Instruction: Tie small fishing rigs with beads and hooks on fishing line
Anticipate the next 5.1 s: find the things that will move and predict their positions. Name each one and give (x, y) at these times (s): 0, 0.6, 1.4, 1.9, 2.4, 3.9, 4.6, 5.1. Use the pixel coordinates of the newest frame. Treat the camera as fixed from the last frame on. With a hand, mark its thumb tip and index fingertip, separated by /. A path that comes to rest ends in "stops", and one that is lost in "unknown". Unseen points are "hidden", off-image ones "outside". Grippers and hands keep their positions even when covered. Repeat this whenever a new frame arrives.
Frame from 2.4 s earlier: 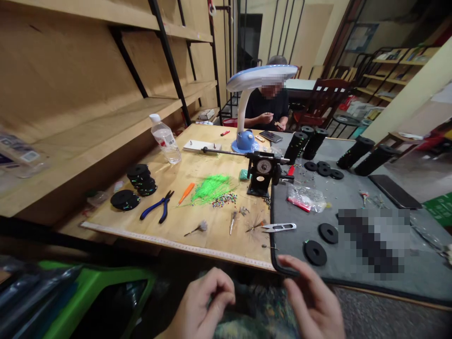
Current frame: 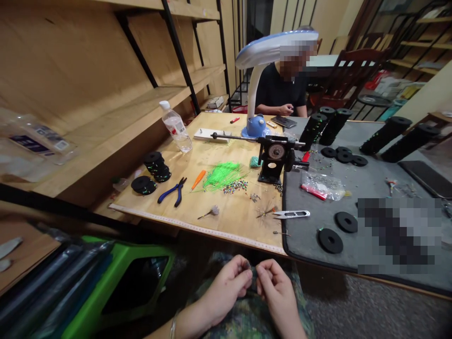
left hand: (256, 270)/(248, 274) (260, 271)/(252, 275) (256, 264)/(250, 268) (255, 264)/(248, 269) (256, 264)/(249, 269) (257, 275)/(253, 280) (259, 282)/(254, 283) (253, 279)/(253, 281)

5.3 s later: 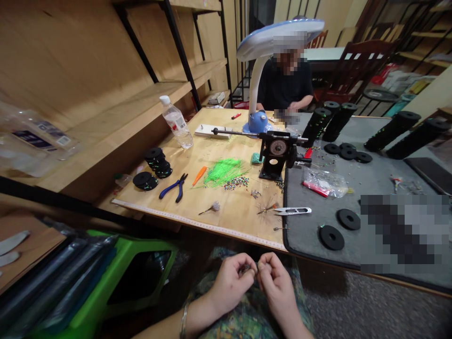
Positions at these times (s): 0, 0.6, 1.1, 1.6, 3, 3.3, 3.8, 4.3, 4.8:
small tan bead-stopper bundle on wire: (251, 271) (251, 266) (255, 265) (244, 250) (245, 254) (245, 256) (247, 256) (251, 261) (252, 261)
thin fishing line: (257, 266) (258, 264) (258, 261) (251, 265) (258, 253) (255, 258) stops
left hand: (255, 272)/(256, 274) (252, 268)/(254, 271) (258, 267)/(258, 275) (248, 251)/(248, 256) (257, 253)/(258, 260) (254, 255)/(255, 264) (253, 255)/(246, 260) (254, 257)/(248, 263) (258, 257)/(250, 265)
right hand: (259, 260)/(260, 269) (261, 258)/(261, 265) (261, 257)/(257, 262) (257, 272)/(259, 280) (261, 269)/(262, 240) (252, 261)/(249, 261) (260, 255)/(262, 266) (255, 255)/(257, 265) (256, 255)/(257, 264)

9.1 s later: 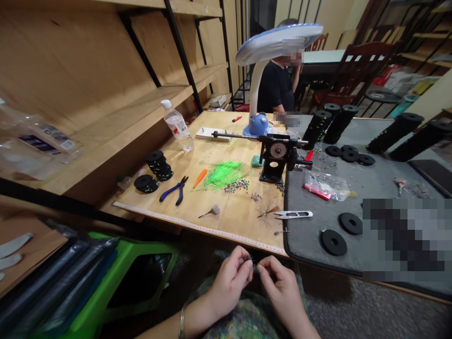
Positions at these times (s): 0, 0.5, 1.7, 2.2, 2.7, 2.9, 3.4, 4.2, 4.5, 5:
left hand: (254, 259)/(249, 268) (254, 259)/(249, 268) (250, 264)/(250, 268) (250, 268)/(253, 270) (251, 268)/(254, 272) (252, 270)/(254, 274) (255, 270)/(256, 276) (253, 271)/(253, 271) (255, 273)/(256, 274) (249, 258)/(250, 265)
right hand: (259, 266)/(259, 276) (259, 266)/(259, 276) (259, 269)/(264, 281) (258, 267)/(259, 279) (256, 264)/(256, 270) (255, 265)/(259, 268) (262, 259)/(264, 264) (262, 259)/(266, 266) (259, 261)/(262, 268) (258, 276)/(261, 286)

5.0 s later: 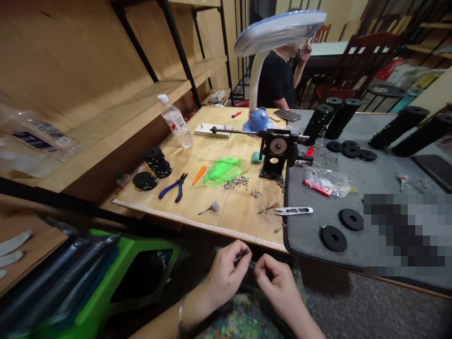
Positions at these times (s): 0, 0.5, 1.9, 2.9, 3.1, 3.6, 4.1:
small tan bead-stopper bundle on wire: (244, 254) (231, 234) (240, 255) (237, 216) (236, 209) stops
grey tufted bead bundle on wire stem: (214, 205) (214, 205) (214, 205) (214, 205) (214, 205) (218, 213) (244, 260)
thin fishing line: (254, 264) (259, 260) (250, 255) hidden hidden hidden (252, 264)
left hand: (249, 254)/(250, 261) (234, 236)/(238, 238) (247, 253)/(250, 260) (248, 206)/(248, 192) (240, 206)/(239, 189) (217, 219)/(218, 208) (250, 270)/(249, 267)
right hand: (258, 272)/(260, 281) (269, 263)/(274, 274) (249, 262)/(247, 239) (263, 253)/(263, 262) (264, 253)/(265, 262) (259, 257)/(260, 267) (254, 262)/(254, 272)

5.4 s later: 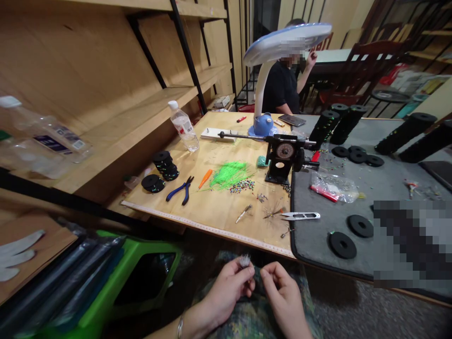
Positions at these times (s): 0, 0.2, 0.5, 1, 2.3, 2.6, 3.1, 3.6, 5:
grey tufted bead bundle on wire stem: (244, 261) (243, 260) (243, 259) (244, 261) (248, 267) (250, 268) (247, 261) (249, 262) (240, 269)
left hand: (257, 268)/(252, 269) (256, 268)/(252, 268) (256, 266)/(252, 266) (256, 266)/(252, 269) (260, 271)/(252, 277) (260, 272)/(255, 276) (259, 264)/(254, 272) (262, 266)/(257, 274) (254, 274)/(252, 278)
right hand: (261, 269)/(261, 281) (257, 273)/(256, 286) (256, 274)/(255, 287) (256, 272)/(256, 286) (257, 267)/(258, 274) (255, 266)/(261, 272) (255, 268)/(257, 275) (263, 262)/(267, 270) (255, 273)/(255, 277)

